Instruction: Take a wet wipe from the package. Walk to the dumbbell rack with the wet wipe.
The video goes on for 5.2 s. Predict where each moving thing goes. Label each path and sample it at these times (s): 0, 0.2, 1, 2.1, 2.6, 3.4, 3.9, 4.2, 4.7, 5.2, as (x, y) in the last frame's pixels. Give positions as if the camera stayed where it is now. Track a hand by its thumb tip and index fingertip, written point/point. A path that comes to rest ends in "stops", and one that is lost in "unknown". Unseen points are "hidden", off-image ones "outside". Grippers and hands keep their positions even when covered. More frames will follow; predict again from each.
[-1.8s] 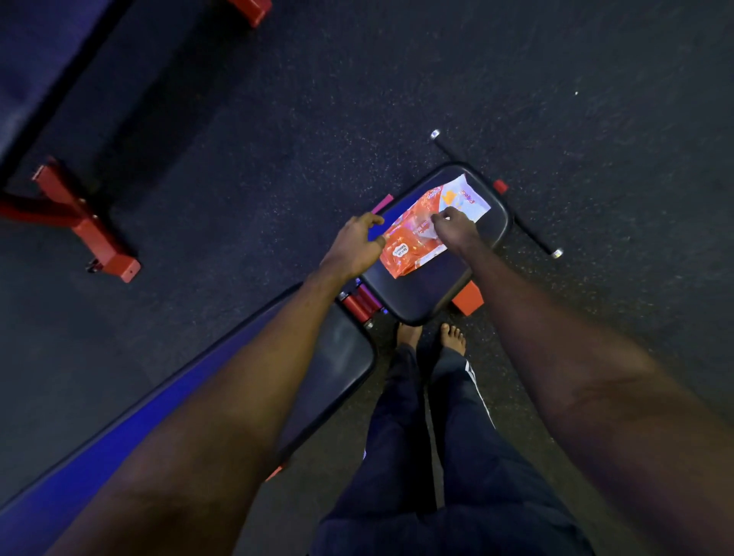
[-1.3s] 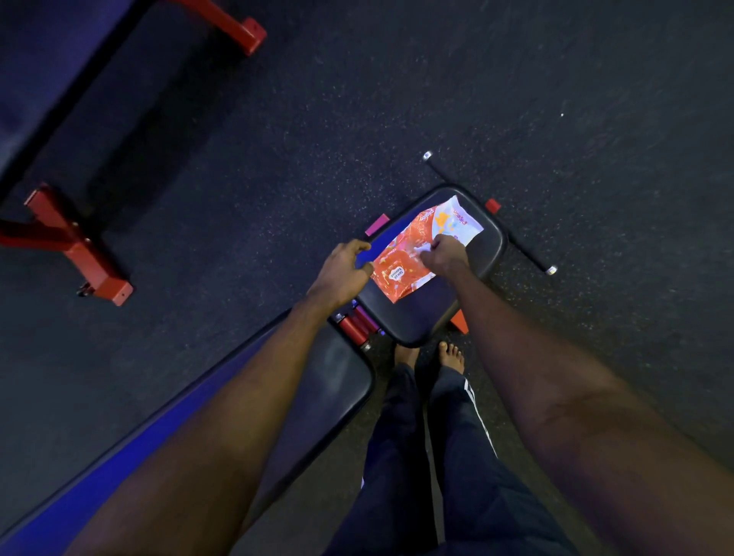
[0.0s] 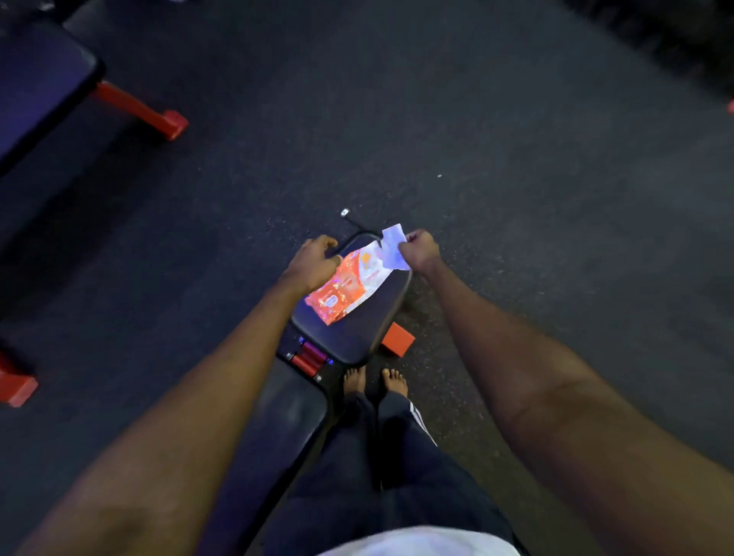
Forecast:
white wet wipe: (393, 248) (438, 212) outside outside outside outside outside outside outside outside
left hand: (336, 260)/(332, 248) (382, 214)/(377, 200) outside outside outside outside outside outside outside outside
right hand: (404, 246)/(402, 244) (451, 221)/(447, 218) outside outside outside outside outside outside outside outside

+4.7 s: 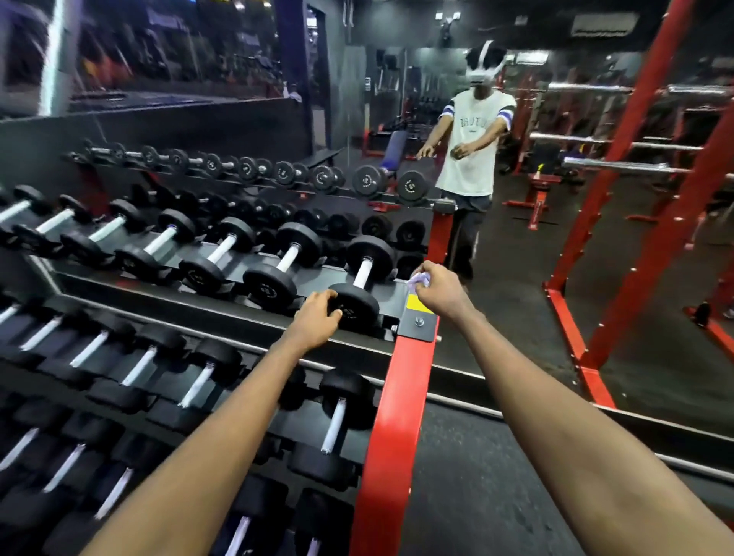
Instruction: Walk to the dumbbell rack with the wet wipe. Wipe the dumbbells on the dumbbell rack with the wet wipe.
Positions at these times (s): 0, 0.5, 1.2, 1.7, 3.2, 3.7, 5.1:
white wet wipe: (419, 281) (368, 266) (354, 291) (353, 298) (354, 295) (359, 276) (365, 300)
left hand: (338, 313)/(333, 297) (350, 291)/(339, 285) (342, 287)/(328, 286) (337, 291)/(331, 286) (342, 288)/(331, 288) (343, 288)/(333, 287) (333, 289)/(334, 290)
right hand: (421, 285)/(417, 284) (370, 270)/(366, 270) (356, 293)/(350, 292) (359, 304)/(358, 296) (368, 292)/(351, 289) (364, 274)/(358, 275) (364, 300)/(364, 294)

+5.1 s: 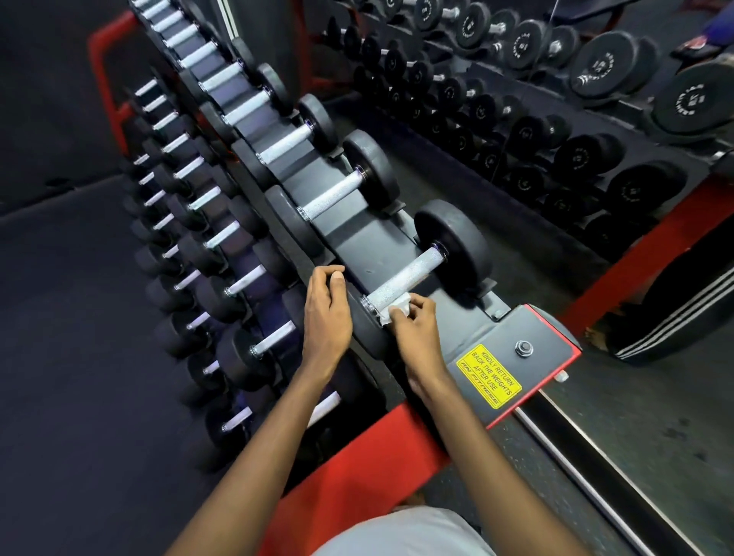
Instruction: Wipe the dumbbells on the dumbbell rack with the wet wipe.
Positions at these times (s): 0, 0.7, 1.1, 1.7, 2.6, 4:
white wet wipe: (396, 308) (427, 278) (423, 277) (419, 280) (409, 266) (364, 248)
left hand: (334, 275)/(344, 274) (334, 275)/(345, 274) (334, 274)/(344, 273) (335, 275)/(344, 275) (345, 284)/(346, 272) (326, 259)/(322, 239)
right hand: (391, 308)/(402, 296) (417, 284)/(416, 268) (405, 285)/(414, 266) (410, 282)/(427, 264) (413, 263)/(413, 266) (371, 238)/(367, 239)

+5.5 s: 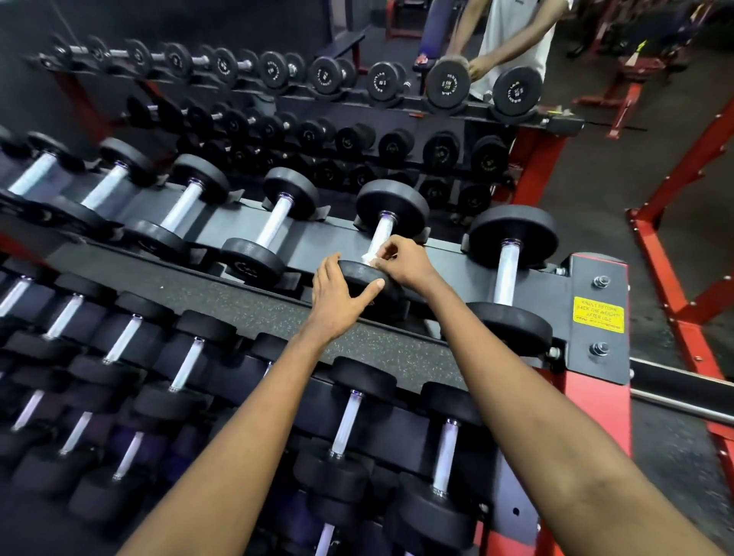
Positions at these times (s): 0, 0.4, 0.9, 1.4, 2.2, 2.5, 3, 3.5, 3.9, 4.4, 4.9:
white wet wipe: (374, 260) (384, 265) (375, 253) (371, 252) (362, 258) (371, 244) (383, 258) (373, 245) (370, 251) (366, 261) (374, 233)
right hand: (377, 264)/(381, 259) (381, 279)/(370, 275) (375, 252)/(374, 247) (370, 253)/(366, 252) (365, 254)/(363, 256) (372, 249)/(376, 242) (384, 259)/(382, 259) (377, 245)/(378, 244) (367, 250)/(367, 253) (369, 252)/(369, 257) (375, 229)/(377, 231)

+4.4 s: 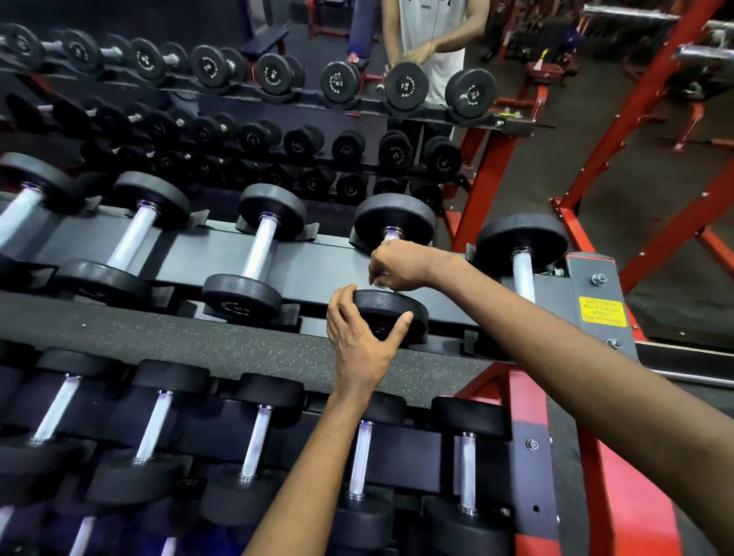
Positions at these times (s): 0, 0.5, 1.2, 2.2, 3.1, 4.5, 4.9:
white wet wipe: (377, 283) (381, 251) (399, 252) (397, 289) (396, 282) (254, 270) (243, 267)
left hand: (408, 312)/(356, 289) (406, 303)/(359, 290) (405, 303)/(360, 292) (406, 303)/(361, 294) (408, 304)/(357, 291) (252, 295)/(211, 270) (213, 268)/(218, 260)
right hand: (381, 274)/(380, 278) (384, 247)/(383, 248) (401, 258)/(395, 250) (397, 289)/(389, 289) (392, 292)/(392, 293) (250, 273)/(250, 269) (246, 271)/(245, 265)

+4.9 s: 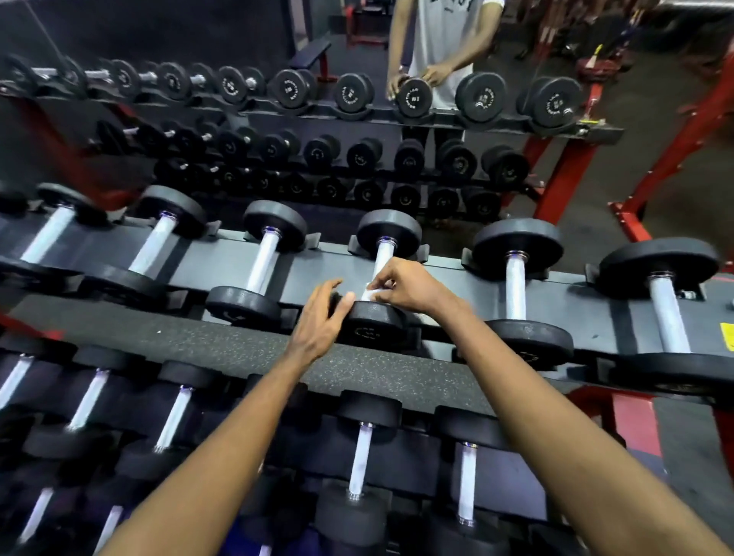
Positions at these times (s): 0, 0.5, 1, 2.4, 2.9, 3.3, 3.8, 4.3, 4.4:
white wet wipe: (372, 292) (373, 290) (387, 294) (370, 296) (371, 262) (371, 258) (373, 268) (374, 283) (373, 290)
left hand: (352, 295)/(343, 284) (340, 284)/(328, 258) (342, 279)/(330, 257) stops
right hand: (375, 296)/(372, 290) (373, 290)/(368, 284) (384, 295)/(390, 293) (369, 292)/(369, 292) (372, 262)/(374, 262) (376, 262)/(375, 261) (376, 271)/(376, 265) (375, 289)/(381, 285) (376, 292)/(381, 287)

